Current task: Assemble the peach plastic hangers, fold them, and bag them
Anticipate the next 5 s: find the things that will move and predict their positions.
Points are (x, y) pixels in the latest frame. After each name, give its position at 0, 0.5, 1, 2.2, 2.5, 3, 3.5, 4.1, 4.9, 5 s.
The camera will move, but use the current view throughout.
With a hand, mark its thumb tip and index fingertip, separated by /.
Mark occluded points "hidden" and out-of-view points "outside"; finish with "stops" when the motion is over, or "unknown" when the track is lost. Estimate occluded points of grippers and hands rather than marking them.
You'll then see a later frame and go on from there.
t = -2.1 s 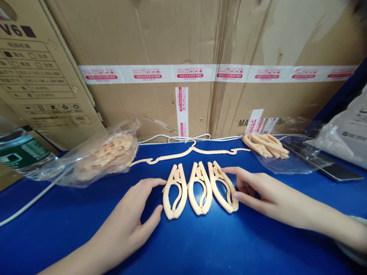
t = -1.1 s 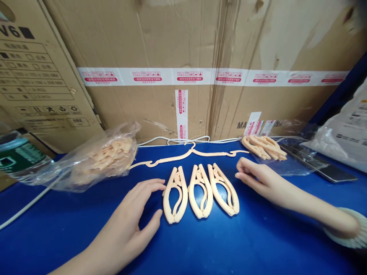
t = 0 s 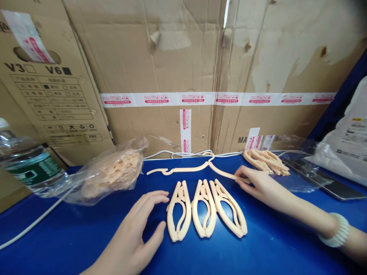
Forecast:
peach folding hanger: (209, 163) (214, 172) (206, 194) (207, 201) (205, 231) (211, 256) (209, 255) (232, 252) (251, 206) (252, 206)
left hand: (160, 220)/(168, 202) (158, 204)/(158, 183) (168, 212)/(170, 203) (169, 207)/(165, 210) (173, 212)/(170, 207) (195, 247)/(194, 236) (193, 243)/(196, 231) (188, 254)/(195, 223) outside/(210, 257) outside/(210, 249)
right hand: (237, 179)/(237, 183) (252, 184)/(253, 186) (252, 198)/(238, 198) (248, 189)/(236, 185) (244, 199)/(238, 202) (231, 246)/(224, 236) outside/(211, 254) outside/(230, 238) (265, 238)/(237, 192) (261, 253)/(232, 198)

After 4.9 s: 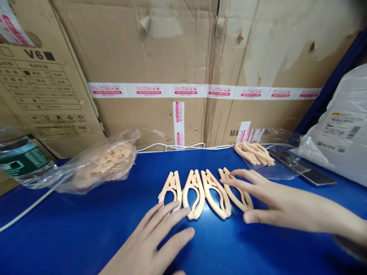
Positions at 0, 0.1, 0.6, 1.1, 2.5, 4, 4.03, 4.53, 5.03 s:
peach folding hanger: (236, 191) (236, 190) (229, 183) (209, 155) stops
peach folding hanger: (170, 192) (170, 192) (167, 187) (165, 158) stops
peach folding hanger: (194, 194) (194, 194) (190, 188) (182, 157) stops
peach folding hanger: (216, 194) (216, 194) (210, 186) (195, 156) (197, 159) stops
clear plastic bag: hidden hidden hidden hidden (198, 206) (205, 222) (205, 222) (205, 226) (202, 226)
left hand: (177, 263)/(196, 235) (183, 269)/(197, 228) (182, 262)/(190, 208) (184, 194)/(183, 167) (155, 217)/(169, 233) (178, 236)/(189, 242) (179, 237)/(191, 242) (180, 248)/(195, 252) (179, 246)/(193, 251)
right hand: (245, 217)/(224, 180) (240, 229)/(218, 185) (214, 251)/(198, 199) (192, 184)/(187, 162) (234, 160)/(226, 159) (236, 176)/(222, 178) (236, 176)/(223, 180) (231, 161)/(225, 165) (213, 146)/(205, 152)

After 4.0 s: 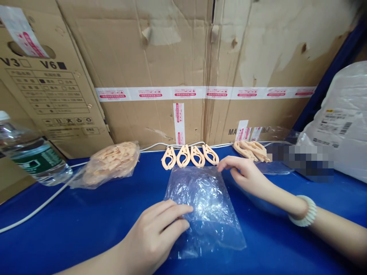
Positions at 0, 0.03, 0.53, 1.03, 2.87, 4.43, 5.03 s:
peach folding hanger: (210, 155) (210, 155) (210, 155) (208, 154) hidden (210, 197) (210, 197)
peach folding hanger: (197, 157) (197, 157) (197, 157) (197, 157) (197, 157) (204, 158) (236, 167)
clear plastic bag: (204, 210) (204, 210) (204, 213) (201, 213) (201, 211) (200, 215) (202, 222)
left hand: (179, 221)/(190, 227) (180, 222)/(191, 227) (182, 231)/(195, 235) (181, 230)/(194, 235) (180, 230)/(202, 225) (179, 235)/(204, 235) (178, 227)/(201, 228)
right hand: (233, 171)/(220, 173) (233, 171)/(222, 175) (229, 158)/(224, 162) (212, 144)/(205, 150) unknown

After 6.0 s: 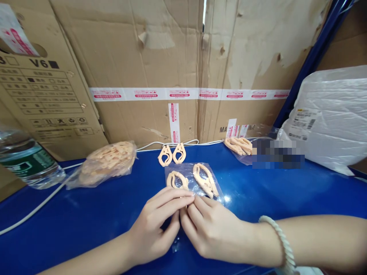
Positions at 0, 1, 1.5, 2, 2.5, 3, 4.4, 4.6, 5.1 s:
peach folding hanger: (165, 156) (165, 156) (165, 156) (165, 156) (165, 156) (165, 156) (164, 157) (168, 156) (201, 153)
peach folding hanger: (179, 154) (180, 155) (223, 156) (213, 215) (207, 185) (205, 177) stops
clear plastic bag: (194, 197) (200, 200) (200, 201) (196, 201) (194, 201) (196, 200) (201, 199) stops
left hand: (176, 211)/(194, 202) (179, 215)/(199, 214) (179, 214)/(200, 208) (178, 212)/(198, 202) (178, 212)/(199, 202) (177, 214)/(199, 204) (183, 218)/(195, 219) (182, 218)/(196, 219) (178, 216)/(199, 209)
right hand: (186, 219)/(182, 211) (191, 153)/(185, 152) (247, 151)/(238, 148) (224, 234)/(231, 249) (209, 217)/(211, 219) (212, 206)/(209, 204) (170, 154)/(161, 154) (179, 154)/(173, 154) (214, 150)/(207, 149)

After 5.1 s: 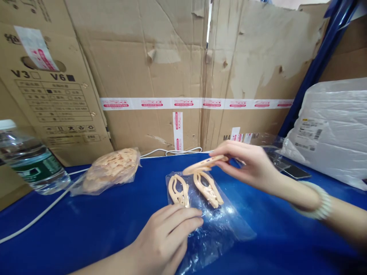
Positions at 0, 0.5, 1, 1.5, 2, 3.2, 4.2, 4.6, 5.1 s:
peach folding hanger: (205, 163) (192, 180) (181, 193) (178, 190) (180, 190) hidden hidden hidden hidden
clear plastic bag: (205, 214) (198, 211) (195, 200) (195, 199) (199, 213) (199, 204) (196, 200) stops
left hand: (182, 230)/(203, 223) (182, 224)/(201, 215) (179, 226)/(198, 214) (178, 227)/(197, 213) (179, 227)/(197, 213) (165, 241)/(173, 250) (168, 219)/(171, 228) (170, 223)/(179, 227) (171, 230)/(181, 230)

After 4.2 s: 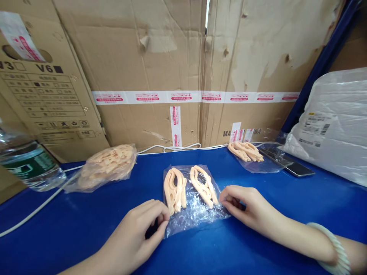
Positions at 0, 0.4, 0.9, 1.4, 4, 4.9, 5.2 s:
clear plastic bag: (193, 199) (192, 198) (192, 198) (193, 191) (195, 196) stops
clear bag of folded peach hangers: (249, 154) (249, 154) (249, 154) (249, 154) (247, 153) (249, 156) (245, 161)
left hand: (163, 218)/(165, 228) (163, 223)/(173, 227) (164, 230)/(175, 230) (171, 214)/(180, 217) (235, 169)/(240, 165) (238, 161)/(247, 162) (235, 167)/(244, 167)
right hand: (223, 202)/(223, 208) (227, 204)/(218, 207) (233, 205)/(219, 210) (230, 203)/(228, 207) (256, 160)/(249, 162) (271, 156)/(264, 159) (259, 159)/(249, 154)

